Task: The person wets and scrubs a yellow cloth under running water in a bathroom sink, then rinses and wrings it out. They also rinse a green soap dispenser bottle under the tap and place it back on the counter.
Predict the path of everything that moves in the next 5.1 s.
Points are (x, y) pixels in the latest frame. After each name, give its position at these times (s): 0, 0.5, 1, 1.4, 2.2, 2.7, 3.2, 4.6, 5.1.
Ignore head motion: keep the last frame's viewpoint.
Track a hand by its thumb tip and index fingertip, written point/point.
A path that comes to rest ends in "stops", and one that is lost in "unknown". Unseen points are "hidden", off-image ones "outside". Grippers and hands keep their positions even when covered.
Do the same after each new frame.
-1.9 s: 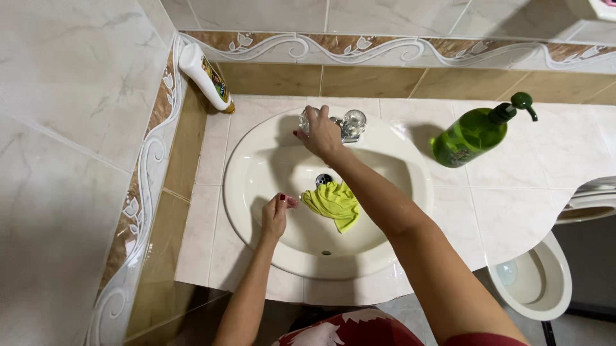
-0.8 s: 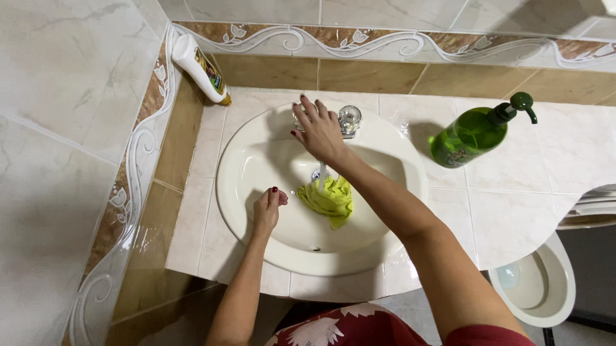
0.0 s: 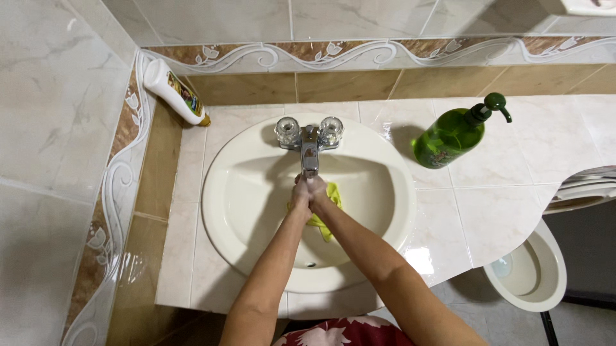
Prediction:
yellow cloth: (327, 207) (327, 207) (327, 207) (327, 207) (327, 207) (327, 207) (316, 207) (312, 184) (316, 186)
left hand: (307, 169)/(313, 182) (302, 168)/(321, 182) (317, 188)/(314, 181) (331, 210)/(324, 213) (325, 177)/(332, 171) (329, 173)/(319, 170) (307, 185)/(308, 191) (312, 169)/(313, 178) (329, 180)/(326, 174)
right hand: (301, 179)/(298, 185) (300, 175)/(305, 185) (300, 165)/(302, 174) (307, 162)/(305, 167) (308, 173)/(314, 170) (320, 179)/(321, 171) (317, 193)/(318, 190) (306, 184)/(314, 169) (305, 190)/(306, 185)

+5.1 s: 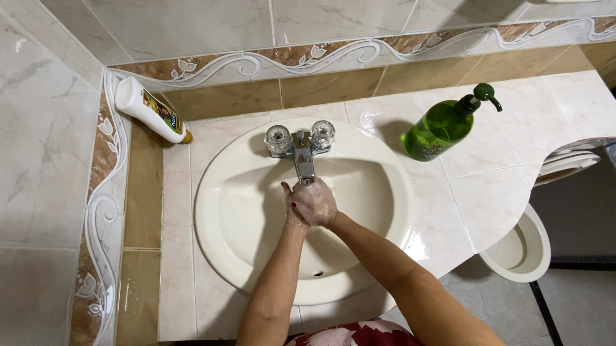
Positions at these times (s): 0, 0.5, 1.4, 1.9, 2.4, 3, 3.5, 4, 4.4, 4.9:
yellow cloth: (302, 201) (308, 201) (312, 206) (313, 209) (316, 203) (318, 196) (314, 198) (319, 198) (325, 213) (315, 220)
left hand: (314, 190)/(309, 183) (303, 181)/(316, 186) (314, 178)/(304, 180) (295, 175)/(309, 177) (276, 185)/(306, 180) (303, 182)/(306, 182) (300, 187)/(299, 195) (314, 184)/(306, 186) (292, 178)/(293, 181) (279, 165)/(279, 165)
right hand: (289, 203)/(290, 197) (292, 186)/(295, 181) (283, 188)/(297, 189) (308, 176)/(306, 178) (280, 186)/(296, 192) (312, 170)/(306, 177) (314, 187)/(312, 183) (322, 183)/(323, 179) (295, 187)/(292, 179) (305, 199)/(310, 198)

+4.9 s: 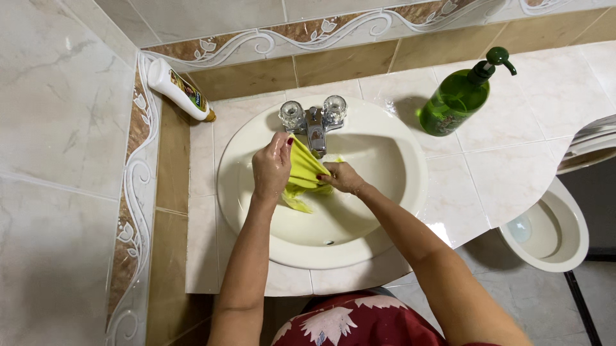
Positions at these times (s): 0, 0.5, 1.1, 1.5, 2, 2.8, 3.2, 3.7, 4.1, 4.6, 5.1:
yellow cloth: (303, 173) (294, 173) (304, 176) (308, 200) (308, 196) (284, 208) (302, 190) (291, 190) (302, 193) (297, 212) (298, 191)
left hand: (288, 140)/(289, 140) (241, 146)/(248, 147) (253, 155)/(256, 158) (286, 206)/(280, 204) (255, 190)/(241, 177) (254, 189)/(241, 175) (249, 188)/(240, 176) stops
right hand: (318, 178)/(323, 177) (342, 160)/(343, 160) (347, 154)/(340, 146) (328, 209)/(325, 200) (311, 219)/(296, 201) (266, 232)/(264, 208) (287, 214)/(289, 190) (268, 210)/(266, 184) (284, 220)/(273, 196) (277, 237)/(265, 215) (268, 205)/(275, 182)

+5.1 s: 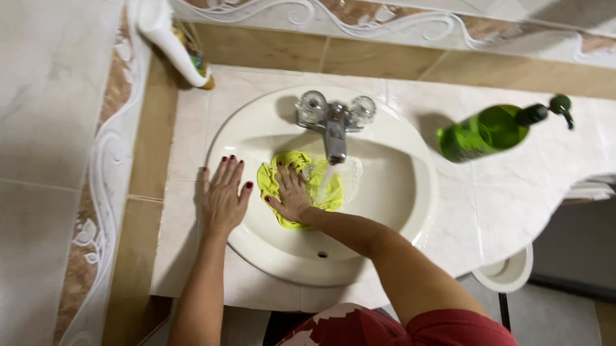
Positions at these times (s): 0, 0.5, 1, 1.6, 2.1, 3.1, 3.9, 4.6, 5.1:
yellow cloth: (300, 188) (338, 215) (359, 180) (299, 203) (280, 176) (349, 197) (340, 173) (330, 177) (337, 168)
left hand: (253, 182)/(244, 164) (259, 181)/(243, 162) (260, 183)/(242, 164) (248, 179)/(241, 159) (249, 182)/(241, 159) (306, 186)/(290, 168) (320, 157)/(325, 166) (315, 153)/(331, 155) (323, 147)/(339, 151)
right hand: (265, 199)/(275, 173) (315, 245)/(312, 217) (327, 203)/(328, 175) (266, 223)/(275, 213) (244, 188)/(239, 159) (326, 229)/(326, 203) (324, 186)/(321, 177) (340, 158)/(351, 152) (316, 163)/(324, 158)

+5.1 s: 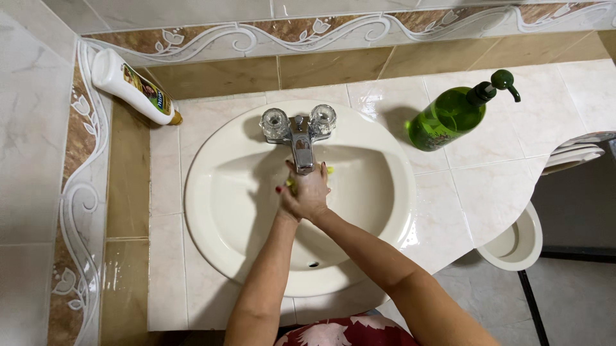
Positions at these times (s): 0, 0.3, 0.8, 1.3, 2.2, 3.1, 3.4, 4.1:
yellow cloth: (306, 183) (326, 178) (313, 201) (313, 191) (300, 197) (314, 185) (303, 171) (294, 205)
left hand: (288, 165)/(304, 166) (293, 163)/(307, 166) (301, 167)/(308, 171) (295, 169)/(300, 175) (293, 170)/(295, 172) (265, 204)/(261, 201) (226, 168)/(229, 164) (268, 230)/(267, 218)
right hand: (284, 182)/(292, 175) (285, 197)/(289, 186) (299, 171)/(300, 173) (324, 165)/(319, 175) (307, 192)/(305, 188) (354, 129)/(347, 130) (397, 95)/(388, 98) (320, 214)/(323, 211)

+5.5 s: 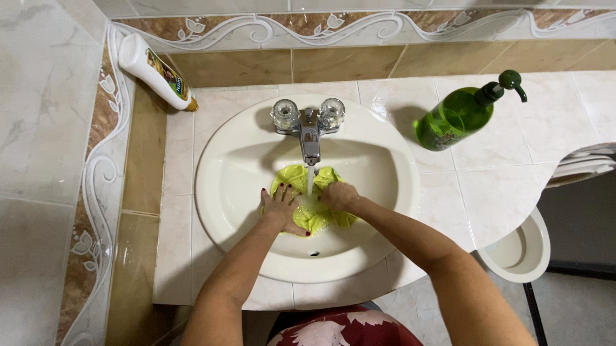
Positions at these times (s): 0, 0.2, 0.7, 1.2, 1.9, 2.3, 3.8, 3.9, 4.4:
yellow cloth: (311, 199) (314, 200) (311, 194) (333, 178) (320, 176) (333, 165) (307, 190) (309, 190) hidden
left hand: (312, 232)/(298, 199) (313, 236)/(301, 198) (348, 203)/(322, 162) (321, 185)/(313, 177) (323, 189)/(316, 159) (336, 201)/(327, 186) (319, 179)/(312, 188) (325, 179)/(306, 198) (323, 189)/(316, 182)
right hand: (322, 206)/(327, 204) (329, 179)/(334, 171) (338, 158)/(335, 158) (374, 144)/(372, 143) (319, 187)/(321, 164) (345, 169)/(347, 147) (304, 187)/(303, 177) (314, 156)/(301, 160) (302, 166)/(301, 166)

